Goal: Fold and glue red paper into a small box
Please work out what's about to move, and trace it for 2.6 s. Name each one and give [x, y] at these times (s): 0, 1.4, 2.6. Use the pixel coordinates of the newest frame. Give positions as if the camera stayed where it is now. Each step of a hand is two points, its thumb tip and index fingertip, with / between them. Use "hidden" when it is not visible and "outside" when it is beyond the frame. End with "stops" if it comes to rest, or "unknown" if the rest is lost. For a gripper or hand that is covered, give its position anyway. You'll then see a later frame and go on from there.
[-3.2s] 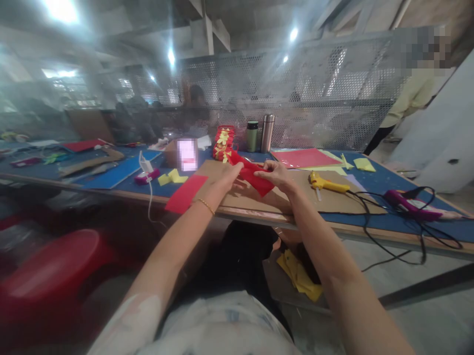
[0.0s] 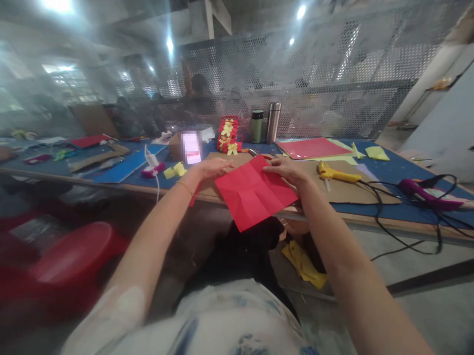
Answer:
left hand: [236, 164]/[235, 164] [240, 169]/[237, 164] [244, 188]/[240, 185]

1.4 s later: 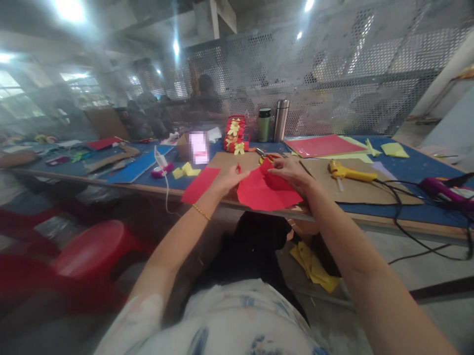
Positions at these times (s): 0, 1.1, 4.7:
creased red paper sheet: [267, 190] [262, 192] [254, 198]
left hand: [247, 168]/[244, 164] [251, 188]/[246, 185] [256, 190]/[248, 184]

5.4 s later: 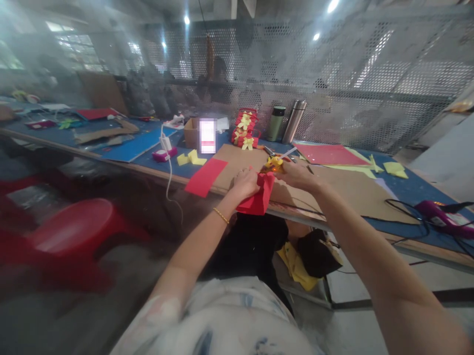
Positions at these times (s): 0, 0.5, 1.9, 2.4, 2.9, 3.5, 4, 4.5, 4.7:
yellow hot glue gun: [278, 165] [277, 165] [279, 162] [277, 165] [300, 155] [304, 160] [279, 158] [285, 167] [284, 168]
left hand: [257, 186]/[254, 178] [257, 187]/[255, 177] [260, 188]/[256, 178] [262, 178]/[258, 167] unknown
right hand: [273, 174]/[276, 173] [274, 175]/[277, 173] [275, 171]/[278, 173] [273, 174]/[277, 176] [290, 164]/[294, 172] [289, 167]/[292, 176] [270, 166]/[270, 165] [283, 176]/[285, 174] [283, 176]/[285, 175]

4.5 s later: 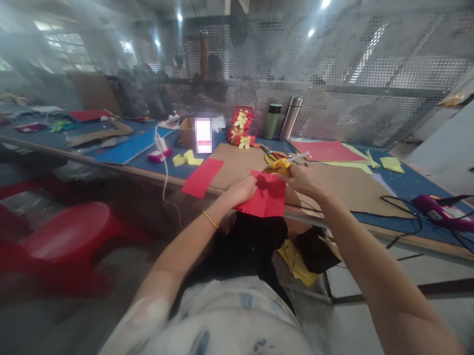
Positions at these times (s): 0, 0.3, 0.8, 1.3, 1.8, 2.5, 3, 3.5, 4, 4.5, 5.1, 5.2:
creased red paper sheet: [263, 195] [265, 195] [265, 195] [266, 196] [266, 196] [263, 195] [260, 193] [261, 194] [253, 193] [252, 194] stops
yellow hot glue gun: [282, 166] [281, 167] [281, 167] [281, 168] [282, 167] [324, 173] [356, 178] [350, 181] [357, 189] stops

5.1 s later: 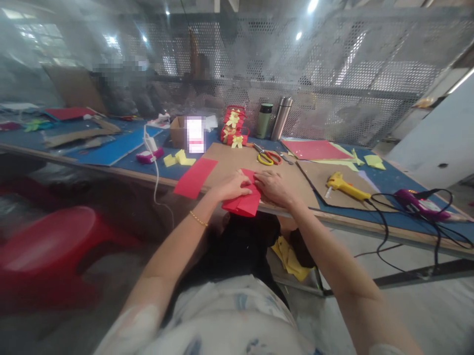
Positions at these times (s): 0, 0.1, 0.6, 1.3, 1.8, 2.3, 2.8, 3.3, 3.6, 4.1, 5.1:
left hand: [251, 193]/[250, 188] [252, 197]/[250, 189] [252, 198]/[249, 190] [254, 185]/[253, 178] [256, 184]/[252, 174] [253, 186]/[253, 177] [257, 182]/[254, 177] [255, 182]/[254, 182] [251, 180]/[252, 177] [245, 184]/[244, 186] [252, 182]/[255, 184]
right hand: [255, 181]/[252, 183] [255, 181]/[252, 183] [254, 183]/[250, 185] [254, 184]/[247, 183] [255, 181]/[250, 178] [254, 183]/[247, 180] [254, 184]/[247, 180] [257, 185]/[255, 188] [256, 185]/[248, 182] [264, 182]/[258, 184] [273, 193]/[264, 197]

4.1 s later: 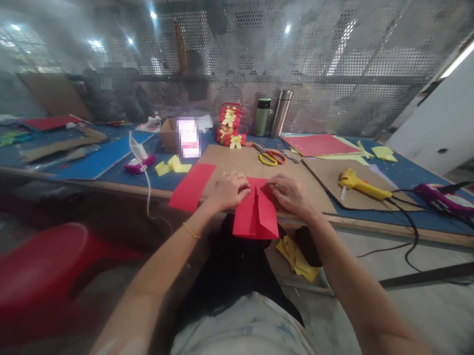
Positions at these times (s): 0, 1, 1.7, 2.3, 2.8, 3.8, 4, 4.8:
creased red paper sheet: [256, 209] [255, 212] [255, 212] [257, 212] [257, 212] [269, 203] [271, 201] [281, 185]
left hand: [249, 190]/[248, 191] [257, 187]/[260, 189] [260, 185]/[261, 190] [264, 192]/[268, 197] [267, 192]/[269, 200] [270, 189]/[273, 191] [268, 188]/[273, 184] [267, 190]/[265, 182]
right hand: [271, 186]/[263, 189] [282, 198]/[272, 204] [297, 191]/[287, 193] [293, 192]/[283, 198] [285, 195]/[277, 202] [291, 195]/[286, 193] [294, 189]/[285, 178] [279, 168]/[277, 187]

